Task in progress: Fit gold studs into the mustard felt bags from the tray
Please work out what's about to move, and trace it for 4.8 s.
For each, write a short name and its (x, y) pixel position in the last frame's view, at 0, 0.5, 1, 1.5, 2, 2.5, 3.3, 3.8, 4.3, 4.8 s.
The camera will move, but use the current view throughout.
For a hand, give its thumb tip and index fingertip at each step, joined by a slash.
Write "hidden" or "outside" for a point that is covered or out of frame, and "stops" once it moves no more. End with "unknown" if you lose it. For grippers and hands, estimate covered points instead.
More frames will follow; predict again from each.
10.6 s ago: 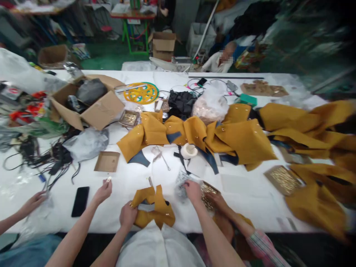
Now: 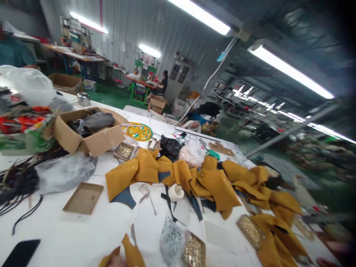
mustard felt bag: hidden (151, 232) (158, 252) outside outside outside outside outside outside outside

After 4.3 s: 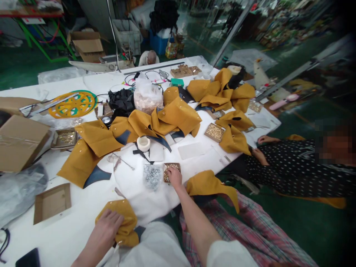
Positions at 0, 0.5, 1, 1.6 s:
mustard felt bag: (119, 222) (118, 228) (89, 257) outside
small gold stud: hidden (139, 179) (89, 242) hidden
right hand: (169, 171)/(167, 172) (140, 180)/(139, 179) (90, 246)/(86, 243) (87, 246)/(74, 258)

